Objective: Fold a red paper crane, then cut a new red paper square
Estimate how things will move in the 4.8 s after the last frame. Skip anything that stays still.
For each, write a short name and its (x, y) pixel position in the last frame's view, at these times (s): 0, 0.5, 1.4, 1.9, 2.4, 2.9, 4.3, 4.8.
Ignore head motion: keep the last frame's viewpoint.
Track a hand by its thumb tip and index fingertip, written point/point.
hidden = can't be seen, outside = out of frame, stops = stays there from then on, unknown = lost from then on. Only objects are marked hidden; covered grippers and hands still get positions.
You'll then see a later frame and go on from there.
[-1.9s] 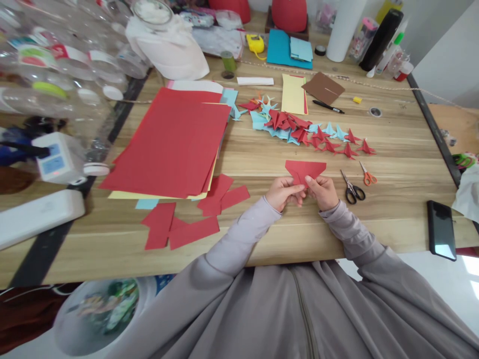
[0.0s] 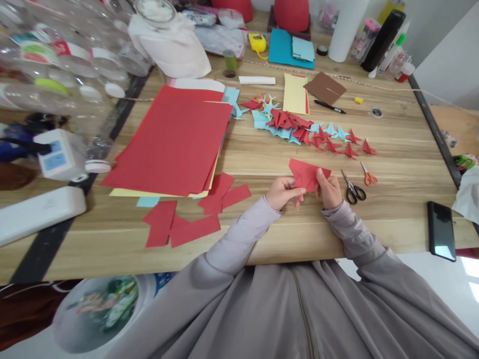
folded red origami paper: (308, 175) (304, 176) (312, 188) (313, 194) (297, 194) (298, 191) (303, 184) (304, 194)
left hand: (309, 191)/(302, 194) (311, 190)/(305, 192) (308, 192)/(296, 194) (312, 192)/(304, 196) (303, 178)/(297, 183) (302, 178)/(299, 179) (304, 182)/(294, 188) (306, 184)/(298, 191)
right hand: (319, 168)/(317, 192) (312, 173)/(313, 190) (309, 179)/(308, 179) (311, 174)/(312, 188) (302, 184)/(305, 189) (302, 183)/(307, 189) (305, 179)/(316, 189) (303, 181)/(307, 187)

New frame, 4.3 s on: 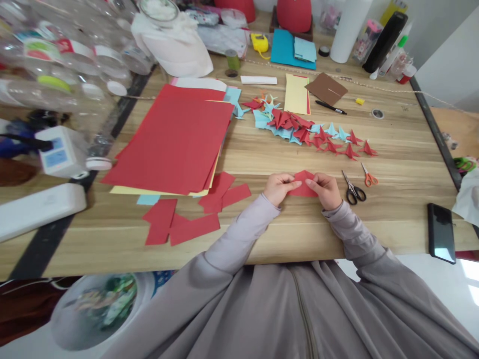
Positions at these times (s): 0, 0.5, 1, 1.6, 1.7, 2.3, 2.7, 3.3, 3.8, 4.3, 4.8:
folded red origami paper: (303, 184) (304, 195) (309, 196) (304, 195) (303, 195) (307, 193) (299, 190) (298, 194) (300, 190) (302, 184) (303, 182)
left hand: (305, 182)/(295, 189) (306, 184)/(298, 191) (309, 189)/(305, 190) (305, 181)/(302, 184) (305, 182)/(302, 185) (306, 185)/(301, 183) (304, 182)/(300, 179) (303, 179)/(302, 184) (301, 177)/(299, 179) (303, 181)/(294, 182) (301, 182)/(294, 175)
right hand: (306, 180)/(317, 190) (303, 181)/(307, 187) (307, 177)/(311, 187) (306, 180)/(309, 187) (305, 181)/(308, 188) (307, 177)/(309, 185) (301, 185)/(310, 192) (300, 187)/(311, 195) (304, 181)/(312, 192) (304, 182)/(318, 193) (307, 178)/(317, 190)

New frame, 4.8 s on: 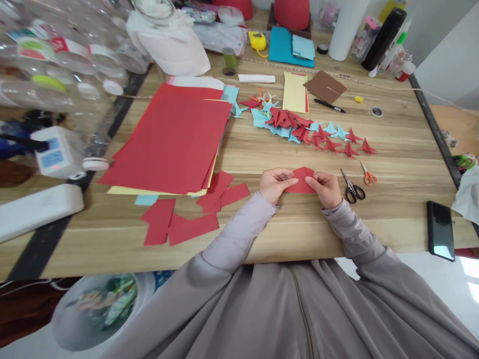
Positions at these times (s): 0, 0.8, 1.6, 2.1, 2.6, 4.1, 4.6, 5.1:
folded red origami paper: (302, 181) (307, 171) (300, 185) (301, 181) (301, 181) (301, 186) stops
left hand: (300, 180)/(293, 174) (298, 175)/(296, 167) (300, 179)/(298, 173) (299, 178)/(286, 156) (295, 175)/(297, 170) (302, 180)/(300, 179) (296, 170)/(297, 176) (301, 178)/(298, 179)
right hand: (306, 177)/(316, 188) (311, 174)/(310, 176) (307, 178)/(306, 172) (308, 177)/(309, 164) (308, 178)/(305, 172) (303, 180)/(305, 179) (306, 175)/(307, 177) (305, 175)/(309, 180)

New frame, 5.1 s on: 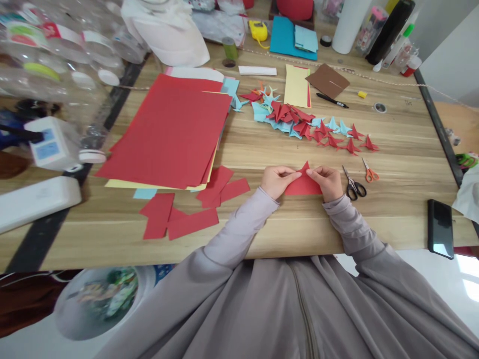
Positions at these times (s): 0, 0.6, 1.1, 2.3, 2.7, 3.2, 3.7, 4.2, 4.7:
left hand: (302, 174)/(299, 175) (303, 176)/(300, 174) (302, 173)/(297, 173) (300, 171)/(288, 168) (299, 168)/(290, 169) (300, 173)/(288, 168) (301, 172)/(289, 168) (301, 174)/(290, 169) (300, 170)/(294, 169)

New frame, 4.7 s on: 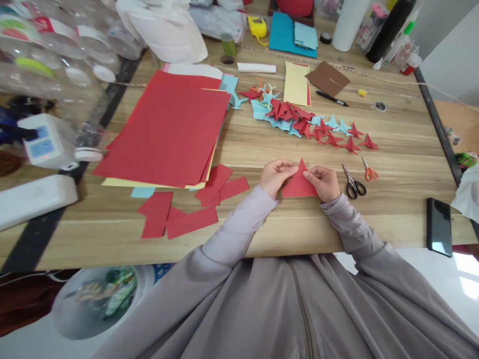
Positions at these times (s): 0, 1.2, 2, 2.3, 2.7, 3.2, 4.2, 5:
folded red origami paper: (300, 182) (302, 183) (303, 183) (301, 183) (298, 187) (300, 185) (306, 175) (309, 177)
left hand: (300, 168)/(294, 167) (303, 175)/(300, 166) (302, 177)/(301, 166) (302, 176)/(300, 166) (305, 182)/(302, 171) (302, 178)/(302, 169) (301, 176)/(293, 176) (298, 178)/(298, 170)
right hand: (301, 173)/(305, 178) (304, 171)/(309, 180) (305, 174)/(311, 181) (304, 173)/(313, 183) (300, 177)/(311, 187) (304, 173)/(313, 185) (304, 177)/(302, 175) (304, 177)/(302, 172)

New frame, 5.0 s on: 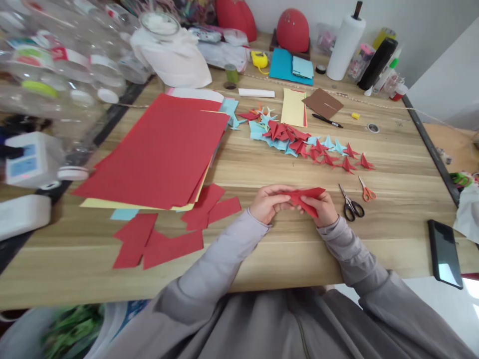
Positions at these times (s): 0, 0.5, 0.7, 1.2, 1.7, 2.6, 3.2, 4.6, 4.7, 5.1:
left hand: (293, 199)/(293, 190) (300, 205)/(295, 192) (300, 203)/(295, 197) (303, 203)/(296, 200) (301, 200)/(298, 196) (298, 195)/(296, 197) (298, 194)/(294, 194) stops
right hand: (300, 198)/(297, 193) (301, 198)/(299, 196) (310, 193)/(299, 199) (301, 203)/(301, 203) (298, 202)/(298, 200) (294, 199)/(296, 200) (296, 194)/(298, 197) (292, 200)/(294, 201) stops

